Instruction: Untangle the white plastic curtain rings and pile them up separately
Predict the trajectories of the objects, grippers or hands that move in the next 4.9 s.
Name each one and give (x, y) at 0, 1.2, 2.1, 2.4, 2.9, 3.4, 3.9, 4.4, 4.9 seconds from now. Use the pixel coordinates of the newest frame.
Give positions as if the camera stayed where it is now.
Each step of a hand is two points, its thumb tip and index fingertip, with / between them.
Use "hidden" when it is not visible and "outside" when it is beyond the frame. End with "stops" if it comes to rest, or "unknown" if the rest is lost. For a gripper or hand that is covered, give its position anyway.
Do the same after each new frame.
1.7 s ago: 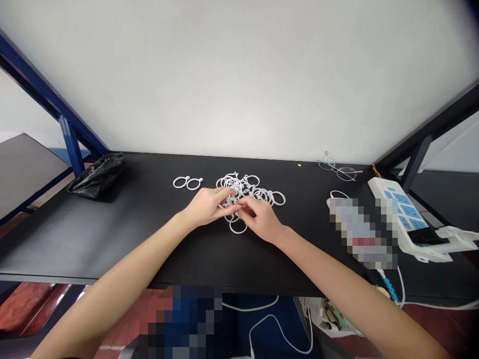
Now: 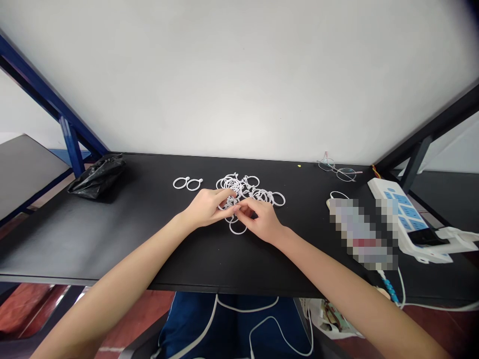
white plastic curtain ring: (228, 204) (228, 206) (227, 206) (226, 206) (226, 206) (227, 206) (227, 205) (208, 183) (195, 182)
left hand: (238, 206)/(233, 199) (232, 196)/(235, 203) (234, 200)/(234, 205) (233, 200)/(234, 204) (235, 202)/(234, 204) (235, 204)/(234, 203) (242, 206)/(238, 203) (222, 183)/(211, 183) (202, 179)/(195, 181)
right hand: (235, 211)/(238, 213) (240, 210)/(244, 220) (241, 212)/(246, 223) (241, 211)/(249, 222) (240, 211)/(254, 226) (239, 212)/(254, 226) (241, 209)/(253, 222) stops

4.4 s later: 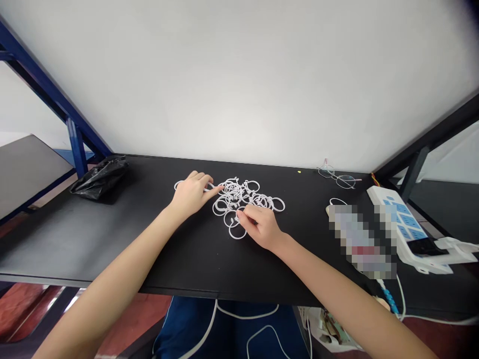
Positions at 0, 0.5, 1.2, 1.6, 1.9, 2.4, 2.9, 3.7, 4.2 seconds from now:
white plastic curtain ring: (209, 187) (196, 186) stops
left hand: (223, 187)/(212, 187) (203, 182)/(195, 184) (217, 188)/(221, 184) (228, 201)/(233, 194) (231, 202)/(235, 196) (229, 201)/(234, 198) (229, 199)/(232, 198) (231, 197)/(231, 200) (232, 200)/(236, 199)
right hand: (240, 213)/(253, 227) (240, 213)/(253, 227) (240, 213)/(253, 227) (229, 237)/(237, 231) (229, 235)/(234, 231) (232, 224)/(237, 229) (234, 222)/(236, 227) (240, 209)/(241, 215) (244, 205)/(241, 202)

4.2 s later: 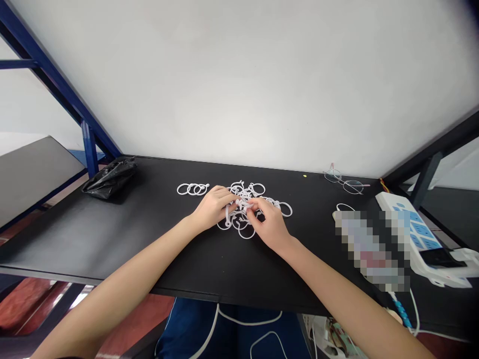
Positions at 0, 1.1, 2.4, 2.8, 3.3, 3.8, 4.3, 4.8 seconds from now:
white plastic curtain ring: (228, 213) (227, 215) (242, 201) (244, 198) (244, 200) (242, 195) (240, 196) (235, 206)
left hand: (238, 203)/(241, 202) (239, 204)/(241, 203) (236, 202)/(238, 203) (239, 208)/(241, 207) (243, 208)/(240, 211) (239, 200)/(237, 202) (236, 199)/(234, 197) (237, 205)/(236, 211)
right hand: (250, 209)/(246, 205) (249, 208)/(248, 210) (254, 204)/(253, 208) (251, 208)/(250, 213) (251, 207)/(253, 214) (249, 207)/(257, 218) stops

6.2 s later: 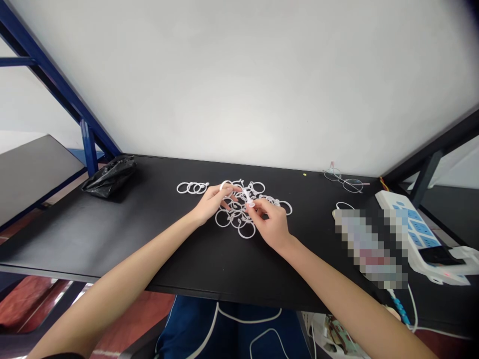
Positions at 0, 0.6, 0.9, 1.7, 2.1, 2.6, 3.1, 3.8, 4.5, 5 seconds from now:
white plastic curtain ring: (227, 188) (224, 181) (226, 183) (228, 186) (234, 186) (232, 200) (233, 201) (236, 207) stops
left hand: (234, 188)/(241, 192) (238, 194)/(240, 184) (237, 191)/(240, 189) (237, 194)/(241, 193) (237, 196)/(238, 194) (236, 200)/(237, 199) (238, 202)/(238, 203) (243, 212)/(245, 200) (242, 205)/(247, 199) (240, 203)/(247, 199)

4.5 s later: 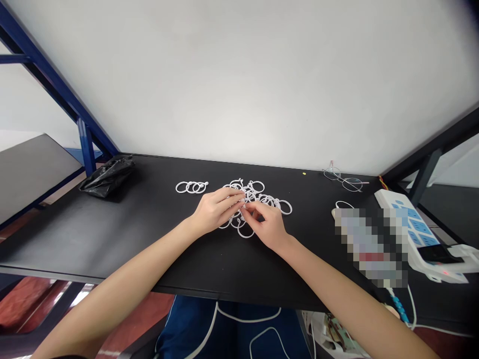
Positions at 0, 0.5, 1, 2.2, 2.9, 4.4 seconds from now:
right hand: (243, 209)/(244, 214) (243, 210)/(243, 213) (243, 210)/(242, 206) (247, 209)/(244, 204) (248, 208)/(247, 205) (249, 208)/(248, 207)

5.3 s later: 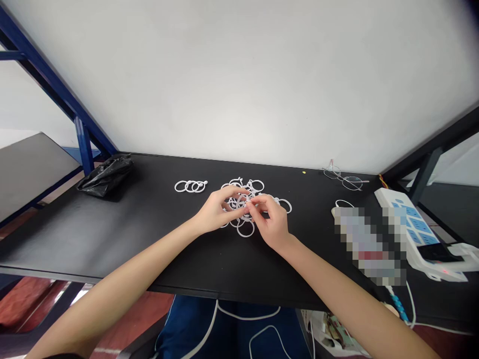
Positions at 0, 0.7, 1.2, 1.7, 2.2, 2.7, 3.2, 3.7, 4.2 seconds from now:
white plastic curtain ring: (239, 203) (239, 205) (239, 205) (238, 206) (238, 206) (238, 206) (231, 202) (206, 179) hidden
left hand: (249, 210)/(252, 195) (247, 210)/(254, 200) (248, 211)/(254, 204) (249, 212)/(255, 205) (249, 212)/(254, 204) (248, 209)/(254, 206) (239, 202)/(236, 198) (208, 178)/(203, 173) (197, 182)/(193, 176)

